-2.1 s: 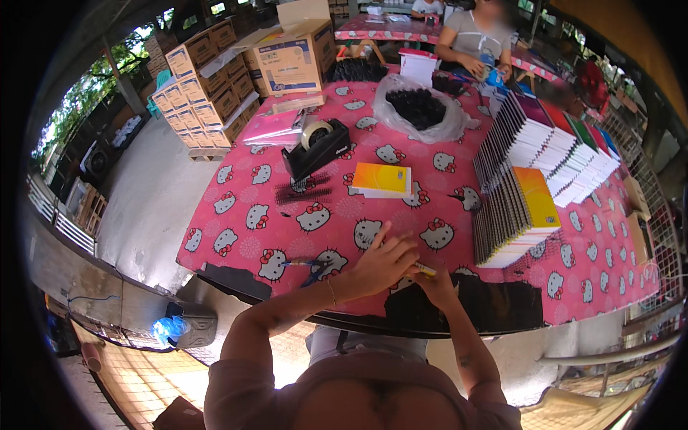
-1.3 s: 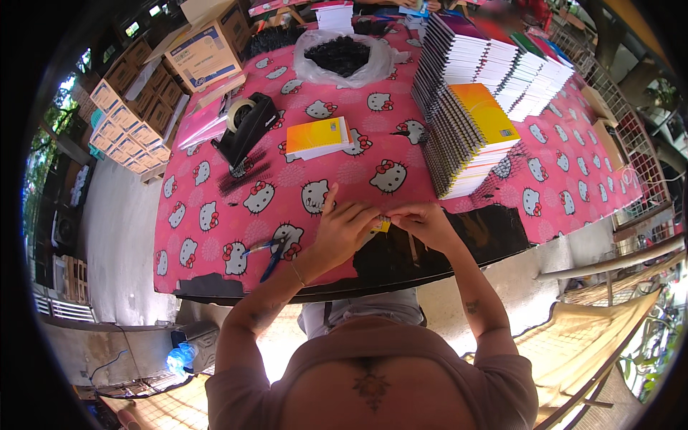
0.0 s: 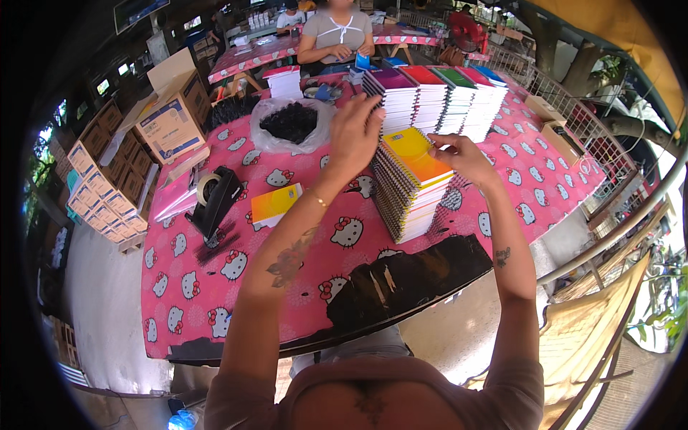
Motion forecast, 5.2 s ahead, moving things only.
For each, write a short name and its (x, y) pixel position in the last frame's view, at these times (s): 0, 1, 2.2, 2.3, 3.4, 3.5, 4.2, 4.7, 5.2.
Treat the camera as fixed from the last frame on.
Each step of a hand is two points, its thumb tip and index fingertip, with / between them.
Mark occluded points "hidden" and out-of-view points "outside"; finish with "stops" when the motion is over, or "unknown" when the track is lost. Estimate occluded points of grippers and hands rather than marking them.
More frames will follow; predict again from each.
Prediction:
yellow-orange notebook: (276, 202) (335, 264) (333, 263) (333, 263) (334, 275) (338, 272) (335, 275) (330, 268) (330, 273)
black spiral coil: hidden (216, 245) (272, 272) (272, 271) (277, 266) (278, 265) (286, 270) (304, 257) (313, 264)
left hand: (376, 111)/(375, 96) (229, 247)/(226, 236) (292, 268)/(290, 261) (292, 268)/(290, 261) (314, 268)/(292, 239) (309, 268)/(293, 242) (307, 273)/(305, 256) (330, 303)/(308, 270) (339, 293)/(321, 256)
right hand: (433, 153)/(430, 139) (343, 266)/(344, 251) (338, 264)/(333, 256) (337, 264)/(333, 255) (340, 271)/(336, 263) (342, 269)/(338, 261) (343, 274)/(339, 263) (332, 273)/(330, 262) (337, 276)/(333, 265)

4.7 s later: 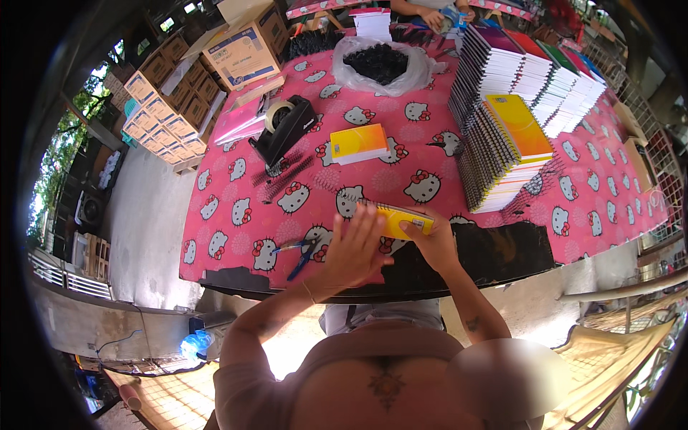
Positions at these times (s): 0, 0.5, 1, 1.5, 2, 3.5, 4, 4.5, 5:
yellow-orange notebook: (396, 220) (394, 225) (389, 225) (392, 227) (394, 226) (518, 121) stops
yellow-orange notebook: (357, 141) (357, 141) (357, 141) (357, 141) (357, 141) (357, 141) (359, 140) (392, 142) (390, 171)
small stack of unbound yellow notebooks: (358, 147) (358, 147) (358, 147) (358, 147) (358, 147) (358, 147) (359, 146) (395, 151) (374, 151)
black spiral coil: (371, 203) (379, 212) (385, 216) (393, 220) (395, 219) (503, 122) stops
left hand: (387, 258)/(374, 218) (399, 249)/(390, 206) (413, 259)/(408, 216) (407, 230)/(408, 212) (406, 231)/(408, 222) (434, 66)/(431, 59) (354, 154)/(357, 154) (378, 153)/(383, 138) (381, 175)/(387, 165)
right hand: (398, 226)/(398, 214) (401, 231)/(399, 218) (401, 232)/(397, 224) (413, 229)/(411, 218) (424, 228)/(426, 223) (500, 134)/(505, 119) (379, 127)/(386, 118) (355, 208)/(357, 181) (410, 191)/(420, 171)

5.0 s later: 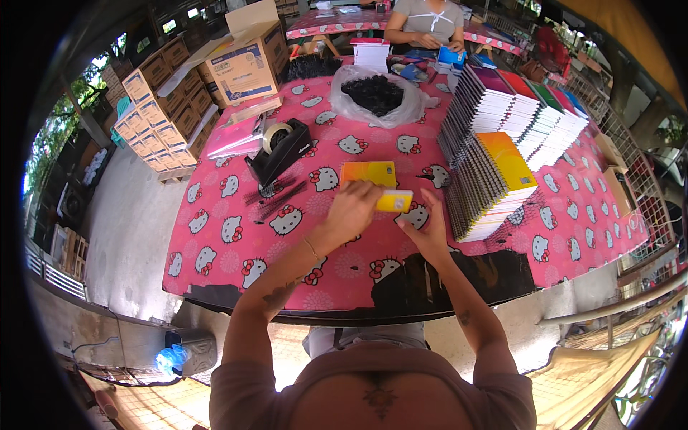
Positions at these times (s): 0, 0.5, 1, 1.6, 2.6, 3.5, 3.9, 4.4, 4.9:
yellow-orange notebook: (385, 200) (383, 239) (384, 238) (385, 241) (386, 245) (385, 240) (382, 244) (386, 244) (392, 247)
black spiral coil: hidden (276, 191) (324, 234) (329, 232) (356, 224) (375, 229) (381, 237) (386, 239) (395, 240)
left hand: (376, 203)/(383, 194) (292, 189)/(289, 186) (346, 234)/(346, 225) (356, 235)/(358, 224) (375, 240)/(354, 199) (396, 281)/(397, 240) (406, 275)/(404, 236) (403, 245)/(404, 236) (401, 251)/(402, 242)
right hand: (403, 220)/(414, 201) (392, 243)/(393, 230) (392, 243)/(387, 233) (394, 246)/(389, 237) (392, 246)/(391, 236) (392, 250)/(387, 240) (391, 252)/(387, 241) (410, 250)/(407, 235) (416, 244)/(420, 240)

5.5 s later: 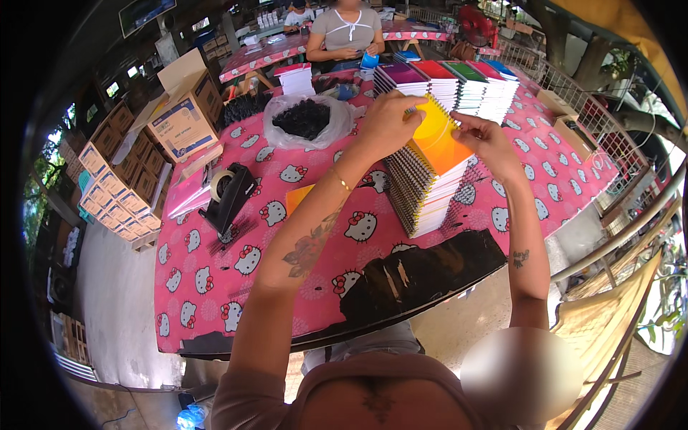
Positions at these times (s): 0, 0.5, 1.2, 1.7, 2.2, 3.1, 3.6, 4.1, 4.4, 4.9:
yellow-orange notebook: (302, 197) (307, 198) (308, 195) (340, 246) (339, 249) (340, 251) (338, 259) (340, 263) (341, 259) (348, 257)
black spiral coil: (449, 118) (413, 154) stops
black spiral coil: (248, 290) (248, 290) (248, 290) (248, 290) (250, 283) (281, 256) (284, 252) (285, 252) (286, 247) (289, 243)
left hand: (420, 122)/(424, 108) (305, 215)/(307, 207) (305, 208)/(305, 202) (328, 248)/(329, 232) (271, 271)/(271, 260) (311, 248)/(310, 243) (312, 252)/(308, 243) (316, 259)/(310, 250) (262, 206)/(237, 178) (323, 252)/(318, 231)
right hand: (453, 138)/(450, 120) (421, 229)/(417, 208) (355, 248)/(349, 236) (352, 252)/(354, 230) (350, 249)/(346, 240) (351, 251)/(344, 244) (348, 259)/(341, 249) (349, 262)/(342, 253) (351, 260)/(345, 249) (362, 257)/(355, 246)

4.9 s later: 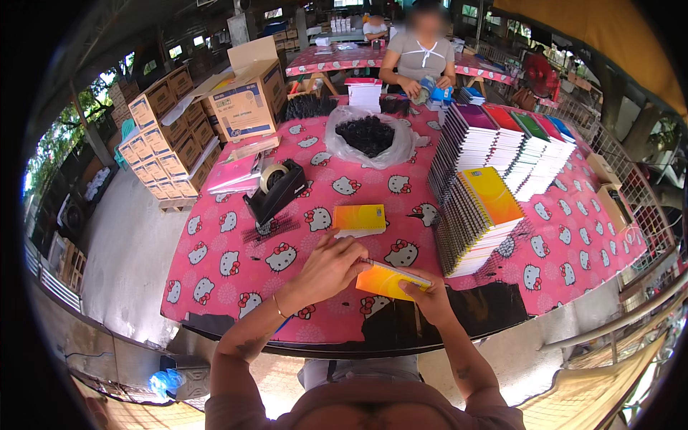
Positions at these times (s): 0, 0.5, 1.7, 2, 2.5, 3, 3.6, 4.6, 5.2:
yellow-orange notebook: (391, 282) (396, 278) (381, 288) (382, 282) (381, 287) (378, 291) (375, 294) (359, 293) (361, 294)
black spiral coil: (344, 256) hidden (337, 264) (338, 258) (344, 266) (334, 273) (325, 280) (331, 289) (332, 287)
left hand: (367, 271)/(367, 248) (435, 217)/(460, 187) (238, 128)/(232, 95) (338, 207)/(343, 186) (366, 271)/(362, 259) (369, 292)/(357, 259) (353, 296)/(354, 285) (343, 295)/(350, 282) (345, 293)/(350, 286)
right hand: (401, 284)/(397, 271) (396, 276)/(394, 264) (389, 290)/(386, 279) (391, 285)/(388, 274) (389, 287)/(384, 274) (383, 291)/(379, 278) (379, 300)/(373, 286) (356, 297)/(360, 284) (359, 294)/(361, 286)

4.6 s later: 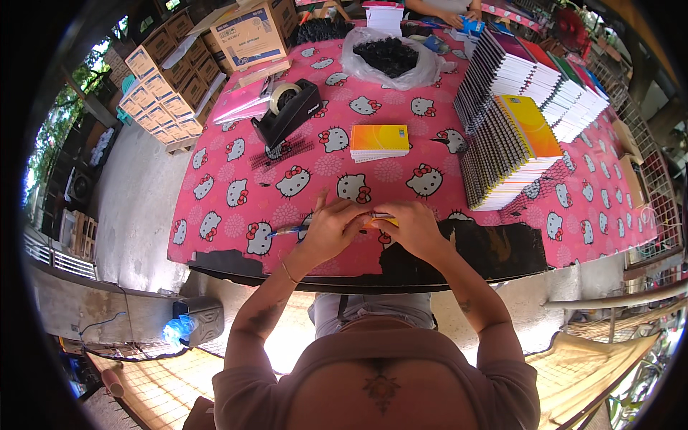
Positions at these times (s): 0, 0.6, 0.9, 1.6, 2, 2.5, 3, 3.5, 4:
yellow-orange notebook: (376, 220) (379, 221) (391, 221) (387, 221) (384, 220) (389, 219) (384, 210) (394, 214) (398, 215)
black spiral coil: (346, 215) (347, 214) (344, 214) (350, 207) (361, 199) (371, 202) (385, 202) (395, 208) (400, 207)
left hand: (359, 223)/(367, 208) (360, 221)/(366, 212) (364, 222)/(371, 210) (371, 220)/(372, 199) (386, 231)/(369, 187) (409, 234)/(392, 181) (422, 244)/(413, 195) (408, 215)/(410, 205) (408, 216)/(409, 209)
right hand: (373, 225)/(377, 210) (377, 221)/(378, 213) (399, 229)/(395, 202) (394, 228)/(389, 216) (389, 225)/(385, 212) (394, 225)/(390, 218) (399, 224)/(396, 220) (417, 220)/(417, 204) (425, 219)/(427, 214)

